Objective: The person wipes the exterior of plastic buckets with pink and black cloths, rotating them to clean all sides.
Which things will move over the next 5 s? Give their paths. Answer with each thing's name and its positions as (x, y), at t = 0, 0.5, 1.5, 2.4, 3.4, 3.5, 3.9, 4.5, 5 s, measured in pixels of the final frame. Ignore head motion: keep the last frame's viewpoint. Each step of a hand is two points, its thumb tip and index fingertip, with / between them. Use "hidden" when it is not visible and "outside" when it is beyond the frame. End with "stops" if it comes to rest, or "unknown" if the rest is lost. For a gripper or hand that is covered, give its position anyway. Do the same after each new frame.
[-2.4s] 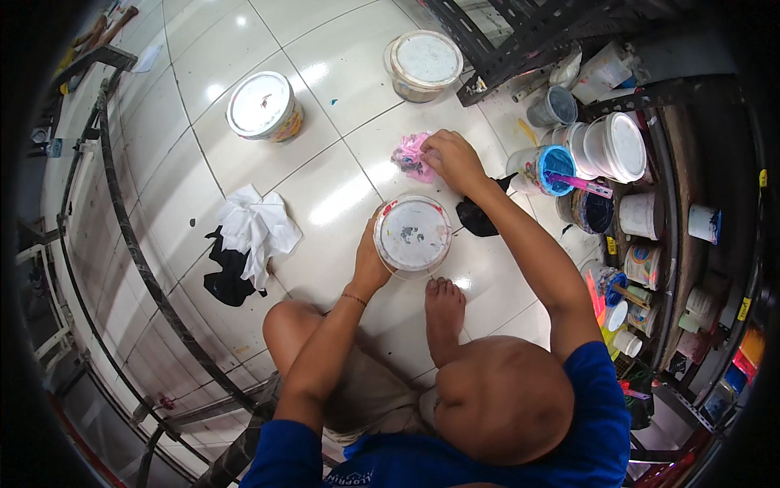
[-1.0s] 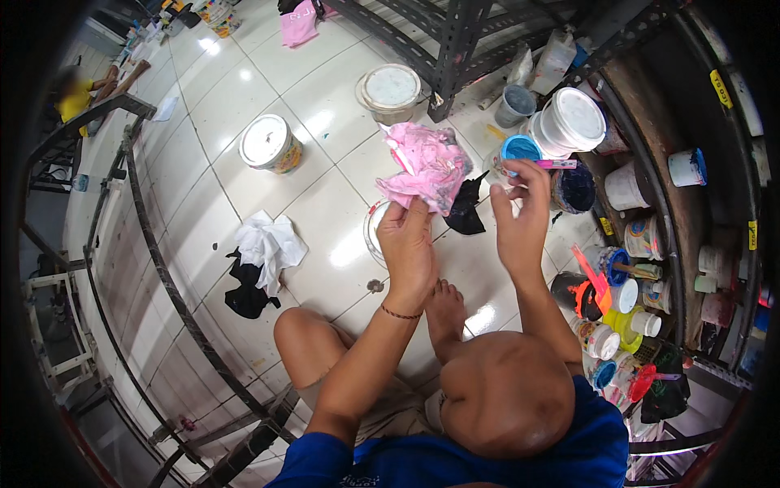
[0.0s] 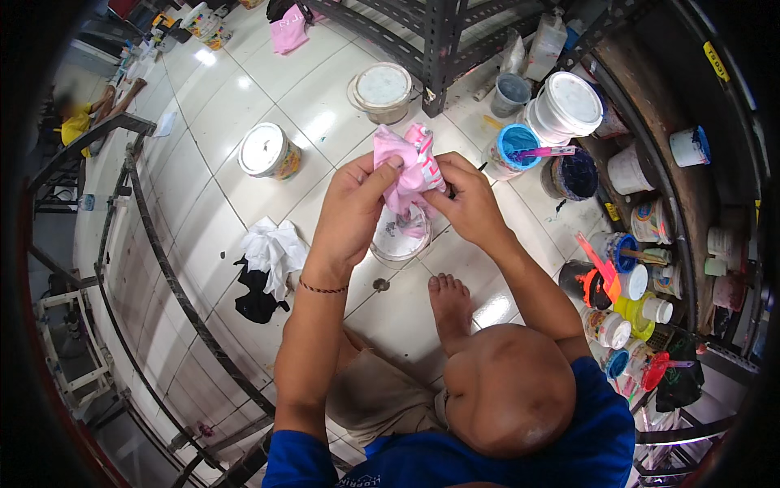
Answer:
white lidded plastic bucket: (400, 235) (400, 235) (400, 235) (392, 229) (394, 221) (396, 219) (391, 220) (395, 210) (402, 196)
pink cloth: (407, 168) (450, 200) (433, 173) (421, 205) (353, 209) (356, 196) (369, 190) (400, 185) (374, 201)
left hand: (392, 156)/(410, 158) (432, 187)/(430, 167) (430, 191)/(444, 180) (417, 249)/(385, 218) (404, 233)/(380, 211) (408, 232)/(380, 209) (412, 230)/(385, 204) stops
right hand: (424, 197)/(429, 167) (451, 196)/(453, 149) (453, 214)/(453, 194) (418, 214)/(428, 203) (365, 206)/(366, 200) (369, 201)/(368, 195) (379, 212)/(376, 204) (406, 204)/(405, 198) (390, 218)/(385, 212)

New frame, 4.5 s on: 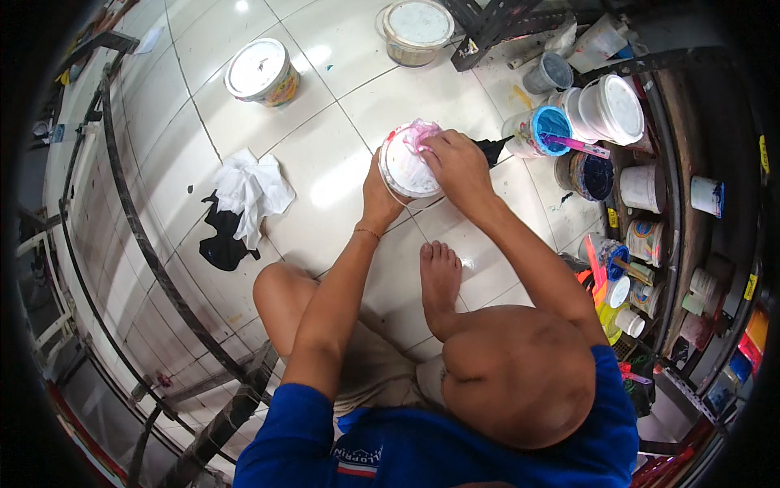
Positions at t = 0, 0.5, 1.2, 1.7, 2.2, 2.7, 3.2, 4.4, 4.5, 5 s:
white lidded plastic bucket: (409, 165) (417, 151) (421, 152) (425, 140) (427, 143) (423, 147) (431, 144) (415, 172) (418, 175) (412, 187)
pink cloth: (419, 137) (385, 149) (402, 158) (410, 153) (415, 155) (438, 155) (419, 160) (416, 136) (420, 139) (410, 153)
left hand: (424, 182)/(391, 143) (420, 188)/(395, 148) (418, 184)/(399, 139) (424, 176)/(397, 140) (429, 177)/(398, 139) (429, 176)/(401, 138) (436, 181)/(413, 135) (435, 194)/(384, 150) (437, 201)/(380, 155) (439, 210)/(397, 179)
right hand: (422, 159)/(420, 152) (400, 171)/(396, 164) (404, 180)/(405, 172) (407, 163)/(408, 158) (416, 170)/(413, 165) (449, 171)/(447, 166) (429, 173)/(424, 166) (426, 153)/(421, 140) (432, 155)/(429, 142) (431, 180)/(415, 149)

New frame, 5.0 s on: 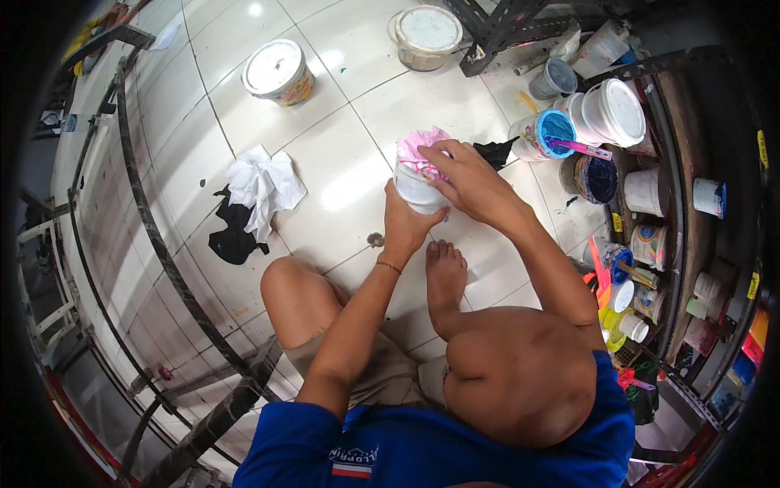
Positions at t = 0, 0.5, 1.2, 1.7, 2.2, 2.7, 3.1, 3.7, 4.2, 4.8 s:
white lidded plastic bucket: (422, 187) (427, 193) (432, 191) (433, 185) (435, 183) (431, 180) (428, 191) (433, 206) (427, 215) (434, 217)
pink cloth: (420, 151) (412, 163) (437, 172) (444, 163) (458, 171) (463, 168) (461, 192) (400, 209) (418, 190) (436, 173)
left hand: (447, 210)/(407, 179) (452, 216)/(418, 185) (450, 216)/(424, 185) (452, 208)/(423, 180) (449, 213)/(424, 182) (432, 207)/(412, 169) (426, 224)/(414, 167) (416, 229)/(416, 204) (429, 225)/(428, 187) (429, 226)/(420, 224)
right hand: (440, 178)/(426, 148) (422, 183)/(423, 162) (448, 189)/(447, 171) (458, 188)/(456, 162) (465, 193)/(465, 173) (464, 189)/(465, 170) (473, 210)/(467, 195) (411, 218)/(403, 206) (430, 192)/(428, 177) (438, 208)/(435, 178)

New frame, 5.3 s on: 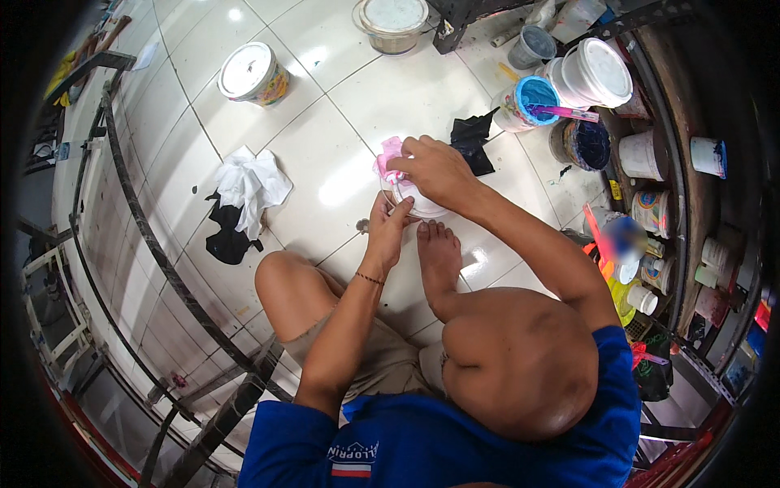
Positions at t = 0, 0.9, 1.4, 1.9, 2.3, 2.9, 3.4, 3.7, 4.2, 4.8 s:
white lidded plastic bucket: (419, 196) (434, 191) (433, 192) (436, 187) (431, 180) (435, 177) (439, 176) (436, 173) stops
pink cloth: (390, 160) (475, 184) (419, 149) (472, 189) (478, 141) (477, 170) (450, 137) (448, 131) (473, 193) (452, 130)
left hand: (409, 199)/(406, 198) (417, 204)/(411, 208) (410, 182)/(403, 203) (408, 181)/(404, 203) (412, 187)/(403, 208) (422, 175)/(410, 194) (430, 177)/(420, 188) (417, 171)/(413, 183) (418, 168)/(412, 180) (422, 168)/(416, 176)
right hand: (408, 175)/(395, 167) (478, 183)/(487, 176) (436, 163)/(428, 151) (470, 196)/(480, 190) (477, 151)/(479, 142) (471, 176)/(476, 174) (447, 141)/(454, 129) (449, 134)/(453, 129) (467, 193)/(469, 196) (451, 135)/(453, 123)

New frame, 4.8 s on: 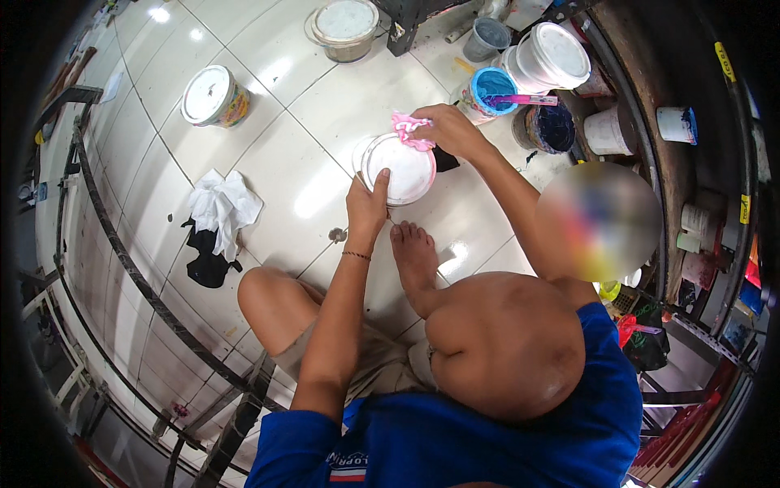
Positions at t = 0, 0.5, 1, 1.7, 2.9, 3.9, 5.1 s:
white lidded plastic bucket: (399, 170) (395, 170) (384, 173) (383, 178) (385, 164) (396, 162) (385, 175)
pink cloth: (412, 131) (364, 107) (409, 142) (370, 132) (418, 170) (447, 121) (408, 122)
left hand: (386, 171)/(381, 180) (379, 165)/(364, 180) (365, 160)/(348, 181) (357, 152)/(348, 170) (356, 152)/(354, 178) (396, 189)/(385, 148) (385, 166)/(371, 142)
right hand: (411, 135)/(412, 123) (376, 113)/(373, 104) (417, 163)/(411, 146) (375, 141)/(374, 126) (417, 178)/(425, 174) (451, 110)/(435, 110) (421, 133)/(421, 118)

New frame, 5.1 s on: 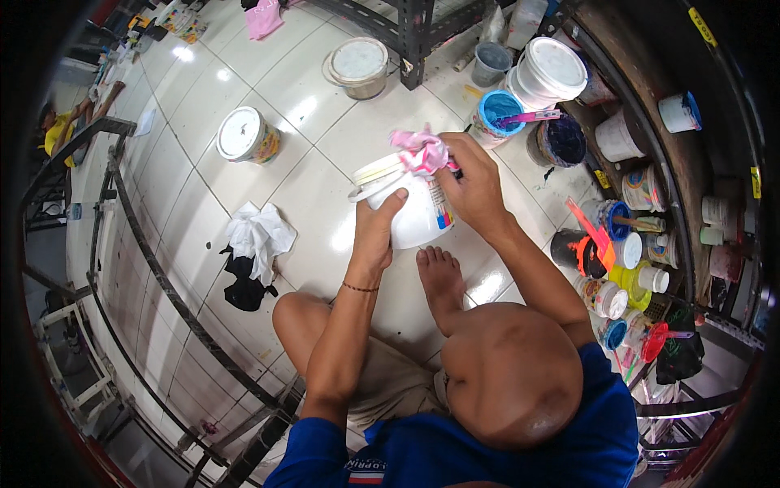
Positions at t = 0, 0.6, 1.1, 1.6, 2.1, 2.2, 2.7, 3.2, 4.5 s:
white lidded plastic bucket: (406, 201) (397, 187) (391, 185) (402, 190) (398, 192) (401, 197) (398, 189) stops
pink cloth: (422, 151) (441, 164) (435, 160) (442, 151) (459, 154) (453, 163) (440, 194) (431, 180) (355, 162)
left hand: (404, 193)/(392, 172) (411, 206)/(365, 189) (417, 214)/(371, 185) (413, 232)/(351, 194) (380, 196)/(366, 200) (376, 197)/(348, 199) (373, 168)/(364, 190) (368, 173)/(368, 195) (374, 172)/(370, 195)
right hand: (434, 160)/(433, 146) (436, 165)/(434, 159) (439, 157)/(432, 149) (443, 143)/(435, 139) (456, 149)/(457, 139) (448, 160)/(446, 149) (435, 201)/(434, 200) (433, 190)/(436, 185) (367, 158)/(365, 154)

